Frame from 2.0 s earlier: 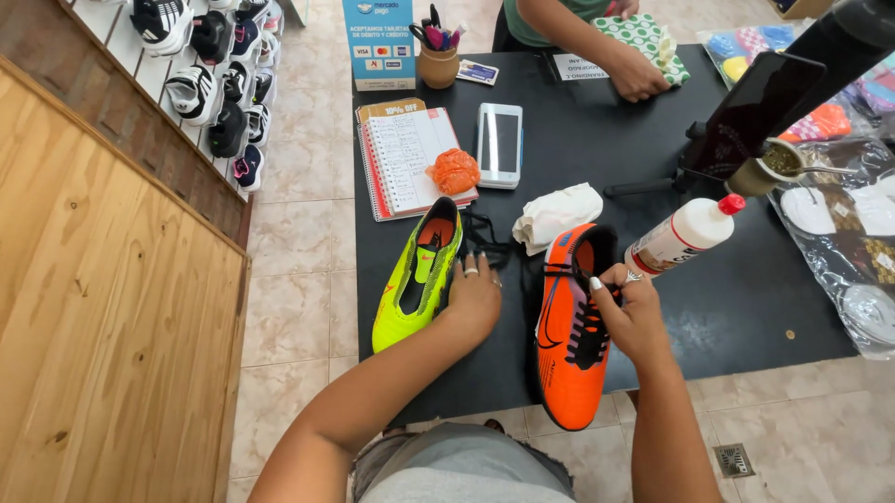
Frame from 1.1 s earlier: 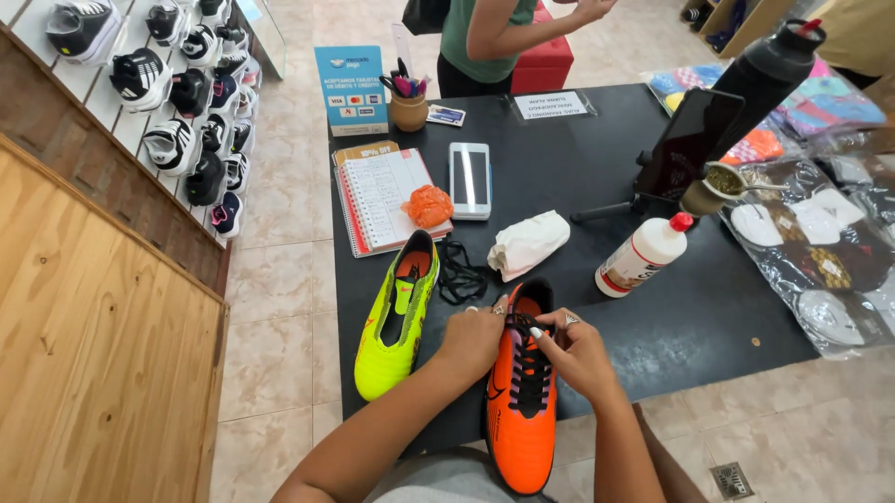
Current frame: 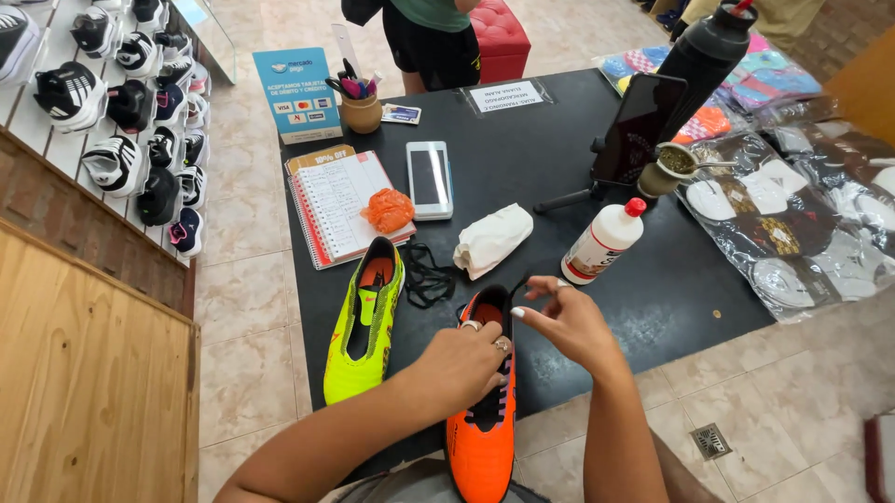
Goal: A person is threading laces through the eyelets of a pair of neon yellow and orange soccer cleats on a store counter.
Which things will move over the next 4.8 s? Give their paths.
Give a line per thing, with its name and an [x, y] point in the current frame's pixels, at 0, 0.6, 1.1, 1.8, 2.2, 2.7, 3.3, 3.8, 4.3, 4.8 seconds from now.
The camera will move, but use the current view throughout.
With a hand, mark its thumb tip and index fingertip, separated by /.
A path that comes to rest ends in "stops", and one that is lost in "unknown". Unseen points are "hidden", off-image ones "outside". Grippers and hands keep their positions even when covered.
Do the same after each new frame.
left hand: [499, 376]/[499, 352] [504, 370]/[495, 371] [489, 378]/[492, 367] [490, 347]/[517, 340] [477, 348]/[515, 337] [467, 328]/[483, 310] [482, 355]/[456, 373] [474, 358]/[443, 383] [483, 392]/[452, 401] [484, 353]/[453, 366]
right hand: [519, 315]/[522, 293] [503, 383]/[498, 348] [505, 372]/[499, 361] [560, 398]/[543, 397] [523, 380]/[556, 396] [571, 364]/[574, 367] [482, 339]/[486, 351] [478, 339]/[481, 345] [488, 335]/[486, 345] [484, 336]/[477, 345]

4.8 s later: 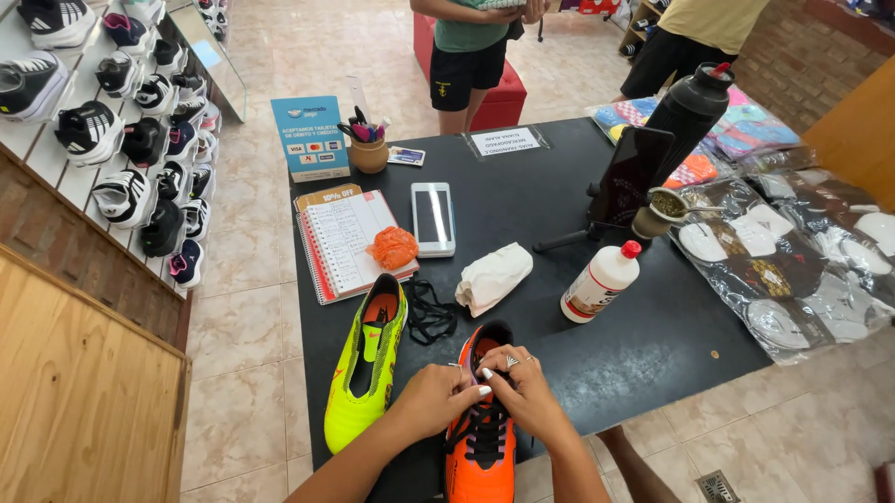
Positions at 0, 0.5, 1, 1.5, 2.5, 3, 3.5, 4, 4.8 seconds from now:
orange soccer cleat: [481, 422] [484, 421] [483, 423] [483, 419] [473, 442] [473, 434] [477, 435] stops
black shoelace of the orange cleat: [482, 423] [484, 421] [483, 423] [475, 404] [482, 410] [493, 375] [485, 424] [486, 422] [485, 430]
left hand: [487, 389]/[456, 402] [460, 445]/[429, 445] [455, 387]/[427, 406] [356, 364]/[376, 374] [504, 341]/[523, 325] [466, 372]/[484, 351] [494, 389]/[494, 385] [508, 371]/[486, 368] [512, 376]/[494, 372]
right hand: [487, 371]/[480, 381] [486, 369]/[481, 379] [483, 370]/[477, 380] [497, 439]/[522, 415] [502, 390]/[494, 372] [517, 282]/[515, 252] [538, 302]/[548, 246] [524, 411]/[519, 404] [505, 416]/[507, 422]

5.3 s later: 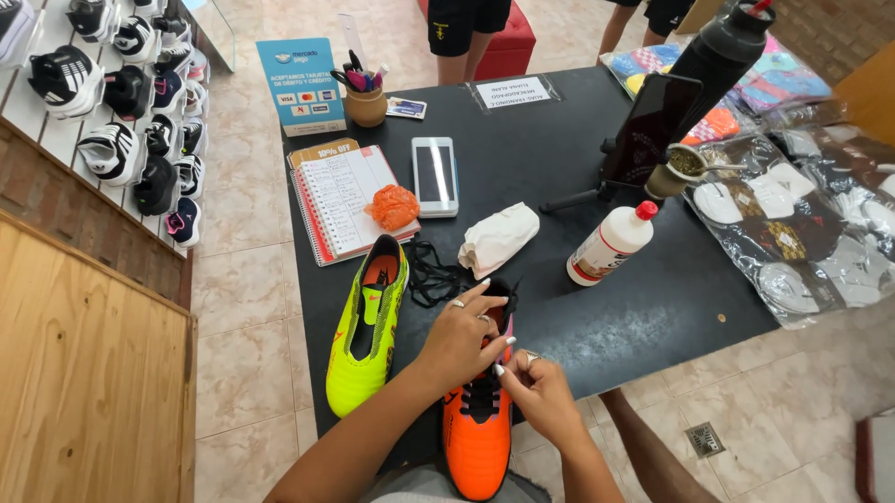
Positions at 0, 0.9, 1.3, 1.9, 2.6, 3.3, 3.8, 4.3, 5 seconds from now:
black shoelace of the orange cleat: [484, 390] [488, 397] [490, 391] [492, 391] [476, 384] [486, 398] [487, 388] [482, 398] [467, 381]
left hand: [508, 337]/[494, 340] [510, 341]/[495, 338] [511, 349]/[495, 341] [461, 313]/[452, 324] [475, 343]/[451, 368] [487, 368]/[457, 391] [483, 410]/[462, 423] [477, 391]/[447, 401] [424, 366]/[409, 388]
right hand: [502, 371]/[519, 394] [507, 444]/[528, 456] [504, 368]/[537, 388] [562, 372]/[561, 398] [476, 363]/[486, 362] [488, 393]/[494, 398] [484, 348]/[488, 357] [483, 348]/[485, 359] [492, 348]/[477, 350]

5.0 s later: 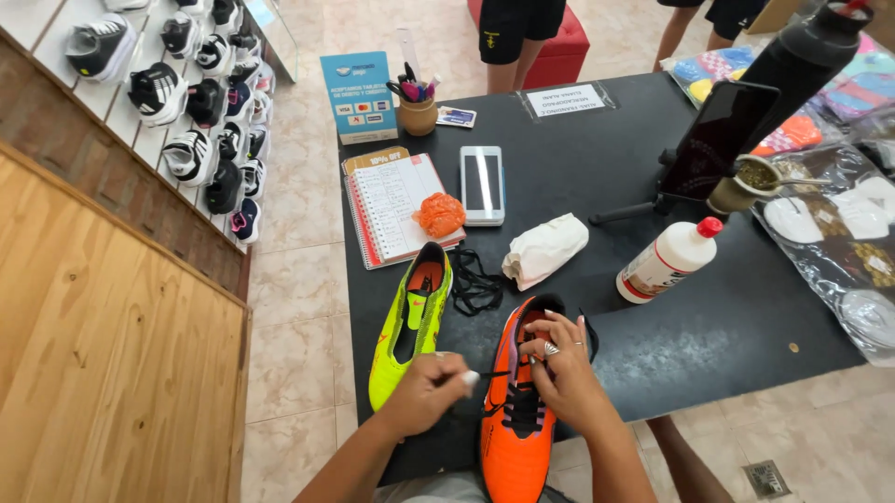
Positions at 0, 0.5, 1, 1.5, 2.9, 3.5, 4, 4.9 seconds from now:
orange soccer cleat: [522, 400] [522, 398] [522, 398] [522, 398] [524, 396] [503, 393] [503, 394] [512, 387]
black shoelace of the orange cleat: [515, 391] [520, 388] [528, 396] [544, 367] [536, 376] [508, 380] [523, 416] [526, 427]
left hand: [471, 372]/[456, 393] [445, 362]/[440, 336] [491, 406]/[490, 411] [378, 342]/[446, 355] [536, 432]/[519, 427] [523, 466]/[518, 449] [503, 369]/[538, 360] [512, 360]/[546, 357]
right hand: [539, 359]/[524, 360] [585, 336]/[567, 331] [582, 396]/[580, 407] [619, 262]/[615, 263] [537, 417]/[548, 346] [527, 395]/[520, 377] [566, 474]/[552, 483] [618, 481]/[651, 471]

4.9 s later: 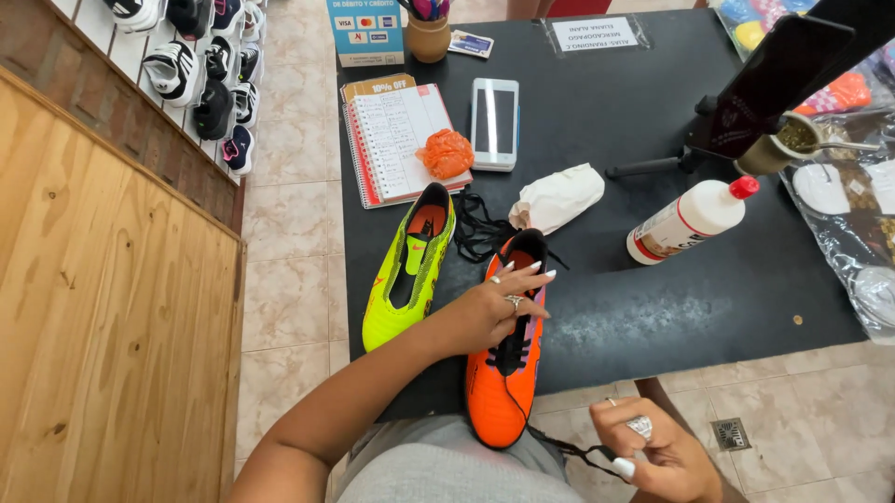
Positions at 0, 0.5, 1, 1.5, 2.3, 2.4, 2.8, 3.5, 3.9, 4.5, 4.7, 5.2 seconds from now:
black shoelace of the orange cleat: [519, 384] [520, 339] [518, 347] [521, 354] [509, 357] [511, 354] [508, 360] [509, 359] [509, 351] [529, 283] [546, 244] [521, 283]
left hand: [508, 313]/[545, 313] [501, 300]/[492, 307] [514, 326]/[495, 338] [506, 343]/[475, 360] [507, 327]/[471, 340] [511, 326]/[485, 338] [476, 439]/[461, 418] [435, 437]/[415, 435] [414, 327]/[407, 333] [392, 439]/[427, 395] [483, 367]/[493, 355] [540, 353]/[521, 341]
right hand: [610, 443]/[644, 435] [569, 334]/[563, 318] [520, 307]/[522, 318] [516, 305]/[523, 323] [517, 309]/[521, 323] [516, 310]/[520, 322] [521, 310]/[521, 322] [541, 326]/[532, 300] [540, 427]/[558, 431] [632, 216]/[632, 237] [589, 123]/[595, 154] [530, 404]/[558, 293]

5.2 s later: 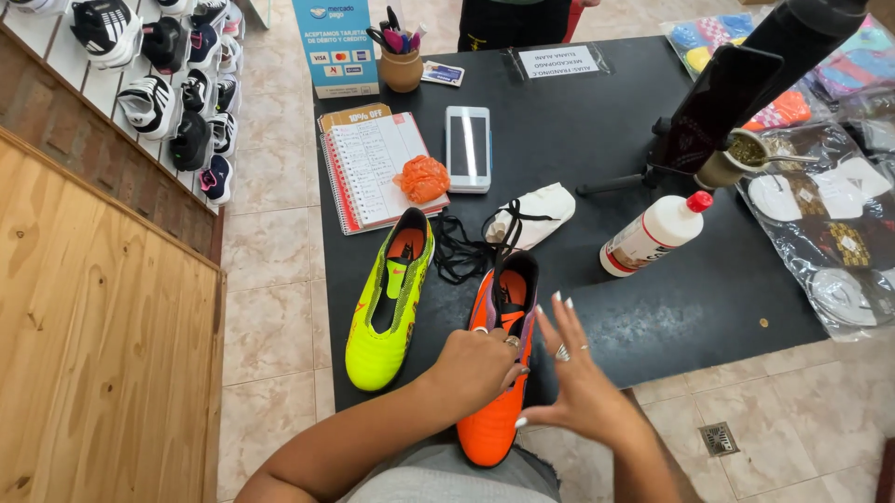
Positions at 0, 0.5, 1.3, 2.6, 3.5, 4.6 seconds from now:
orange soccer cleat: [496, 359] [502, 334] [495, 340] stops
black shoelace of the orange cleat: [502, 300] [506, 317] [505, 354] [500, 346] [503, 353] [508, 343]
left hand: [524, 369]/[505, 358] [513, 364]/[495, 371] [509, 325]/[530, 312] [492, 363]/[494, 366] [522, 314]/[524, 283] [476, 299]/[464, 308]
right hand: [516, 420]/[537, 308] [480, 378]/[515, 313] [526, 371]/[528, 375] [547, 364]/[544, 374] [545, 342]/[557, 371] [570, 325]/[577, 331]

